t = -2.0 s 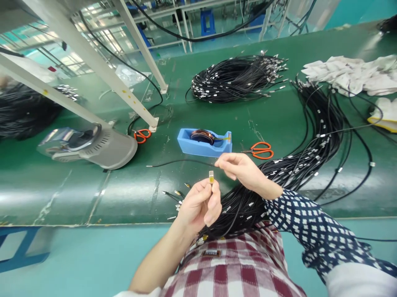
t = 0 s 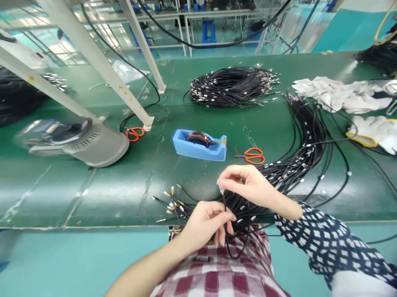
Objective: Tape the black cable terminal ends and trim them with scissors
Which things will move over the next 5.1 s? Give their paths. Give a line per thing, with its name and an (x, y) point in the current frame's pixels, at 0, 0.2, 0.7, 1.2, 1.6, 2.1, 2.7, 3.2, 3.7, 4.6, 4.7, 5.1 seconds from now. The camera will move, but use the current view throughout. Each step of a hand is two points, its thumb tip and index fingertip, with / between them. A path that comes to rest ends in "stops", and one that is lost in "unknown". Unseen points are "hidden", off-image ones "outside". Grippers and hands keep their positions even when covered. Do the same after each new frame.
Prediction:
black cable with metal plug: (225, 205) (222, 202) (221, 201) (220, 201) (220, 201) (220, 201) (220, 203) (220, 203) (218, 204) (217, 202) (218, 201) (218, 198)
strip of amber tape: hidden hidden hidden hidden hidden hidden hidden hidden (231, 150) (223, 187) stops
left hand: (235, 212)/(234, 222) (229, 204)/(228, 204) (223, 195)/(220, 198) (223, 194)/(219, 198) (222, 194)/(218, 199) (223, 196)/(220, 200) (223, 198)/(220, 202) (223, 198)/(220, 202) (221, 194)/(217, 200) (221, 184)/(217, 190) (221, 185)/(217, 190) (221, 188)/(219, 182)
right hand: (219, 181)/(220, 186) (217, 183)/(220, 186) (223, 188)/(222, 191) (226, 182)/(228, 189) (222, 139)/(221, 142) (220, 141)/(221, 144) (224, 143)/(228, 145) (227, 142)/(230, 146) (230, 148)/(230, 149) (226, 174)/(220, 179) (222, 182)/(220, 186) (224, 185)/(225, 189)

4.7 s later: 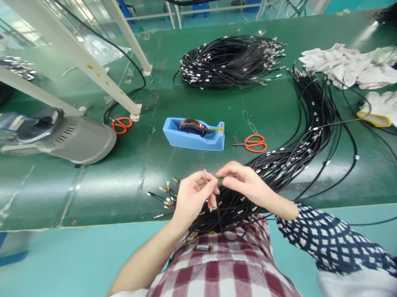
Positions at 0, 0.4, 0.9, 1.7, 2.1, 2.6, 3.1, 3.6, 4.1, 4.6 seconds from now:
black cable with metal plug: (216, 196) (216, 194) (217, 196) (215, 196) (209, 191) (208, 191) (211, 193) (215, 192) stops
strip of amber tape: (220, 181) (219, 180) (217, 182) (216, 181) (214, 175) (210, 176) (210, 177) (211, 175) stops
left hand: (219, 179)/(215, 184) (220, 183)/(217, 175) (220, 187)/(217, 178) (216, 183)/(217, 180) (209, 175)/(210, 174) (208, 174)/(209, 175) (216, 182)/(209, 186) (214, 179)/(211, 182) (214, 177)/(210, 182) (217, 178)/(213, 180)

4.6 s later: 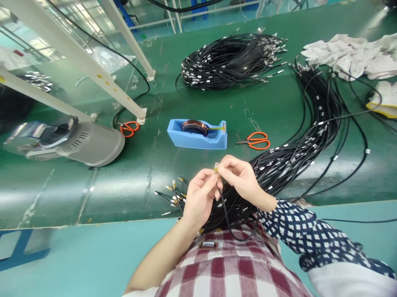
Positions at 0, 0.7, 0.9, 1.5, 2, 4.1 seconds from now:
long bundle of black cables: (295, 158) (295, 158) (295, 158) (295, 158) (295, 158) (292, 170)
black cable with metal plug: (220, 187) (219, 189) (218, 189) (219, 192) (220, 201) hidden
left hand: (220, 175)/(217, 177) (221, 177)/(220, 178) (220, 177)/(221, 179) (220, 181)/(220, 184) (219, 187)/(223, 197) (251, 224)/(246, 191)
right hand: (218, 169)/(221, 175) (215, 172)/(217, 177) (214, 173)/(215, 177) (211, 167)/(213, 170) (215, 180)/(215, 186) (207, 231)/(210, 241)

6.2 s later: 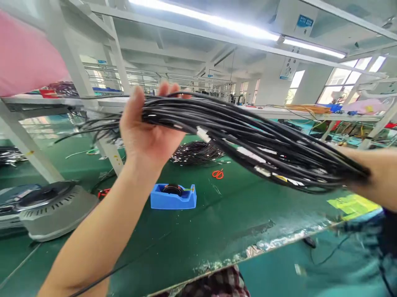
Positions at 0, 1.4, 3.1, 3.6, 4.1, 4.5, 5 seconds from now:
orange-handled scissors: (218, 174) (218, 174) (213, 174) (226, 181) (221, 188) (185, 235) (183, 240)
long bundle of black cables: (254, 142) (216, 230) (219, 210) stops
black cable with metal plug: hidden hidden (156, 251) (125, 276) (149, 254) (153, 238) (154, 237)
left hand: (138, 88)/(166, 85) (189, 253)/(192, 236) (135, 246)/(137, 249) (104, 283)/(103, 289) (143, 251)/(146, 252) (151, 230)/(151, 237) (151, 229)/(152, 233)
right hand: (332, 182)/(327, 169) (212, 207)/(209, 210) (212, 172)/(214, 171) (225, 184)/(228, 181) (215, 188)/(215, 195) (174, 250)/(185, 234) (171, 253)/(182, 245)

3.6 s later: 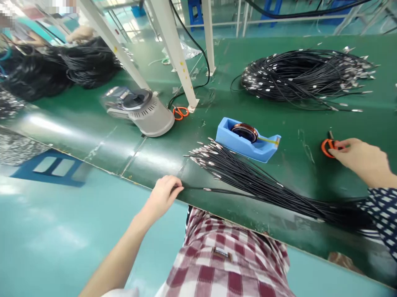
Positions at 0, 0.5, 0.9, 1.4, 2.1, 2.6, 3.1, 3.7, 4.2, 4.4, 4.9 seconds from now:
orange-handled scissors: (331, 146) (351, 170) (255, 199) (251, 202) stops
black cable with metal plug: (195, 188) (214, 191) (220, 185) stops
left hand: (183, 186)/(182, 188) (210, 189)/(212, 190) (220, 181)/(219, 185) (221, 180)/(221, 182) (222, 183)/(220, 185) stops
right hand: (327, 150)/(336, 147) (340, 165)/(323, 172) (242, 211)/(256, 199) (238, 211)/(248, 205) (239, 211)/(255, 213) (239, 211)/(252, 211) (241, 208)/(254, 211) (238, 207)/(253, 212) (240, 208)/(251, 206) (242, 207)/(251, 211) (238, 211)/(251, 211)

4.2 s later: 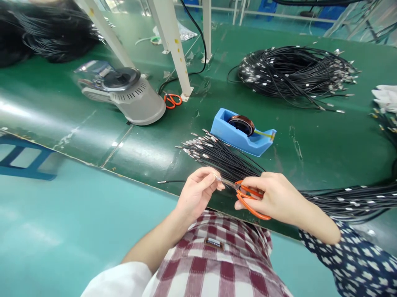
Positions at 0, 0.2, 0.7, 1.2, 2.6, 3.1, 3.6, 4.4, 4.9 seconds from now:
orange-handled scissors: (247, 196) (247, 197) (247, 196) (246, 201) (239, 194) (238, 187) (234, 183) (249, 194) (261, 203)
black cable with metal plug: (219, 179) (219, 179) (219, 179) (219, 182) (214, 193) (200, 199) (200, 199) hidden hidden
black cable with metal plug: (166, 181) (166, 181) (166, 181) (166, 181) (166, 181) (163, 177) (207, 170) (225, 178) (237, 199)
left hand: (218, 174)/(216, 176) (218, 175)/(216, 178) (218, 176)/(216, 178) (216, 178)/(215, 180) (215, 193)/(215, 196) (165, 177)/(165, 179) (209, 170)/(206, 167) (225, 184)/(226, 185) (235, 200)/(238, 203)
right hand: (235, 200)/(245, 198) (237, 199)/(245, 202) (234, 203)/(246, 202) (229, 205)/(247, 207) (221, 206)/(230, 200) (223, 189)/(227, 186) (216, 179)/(223, 170) (235, 195)/(243, 198) (245, 205)/(253, 203)

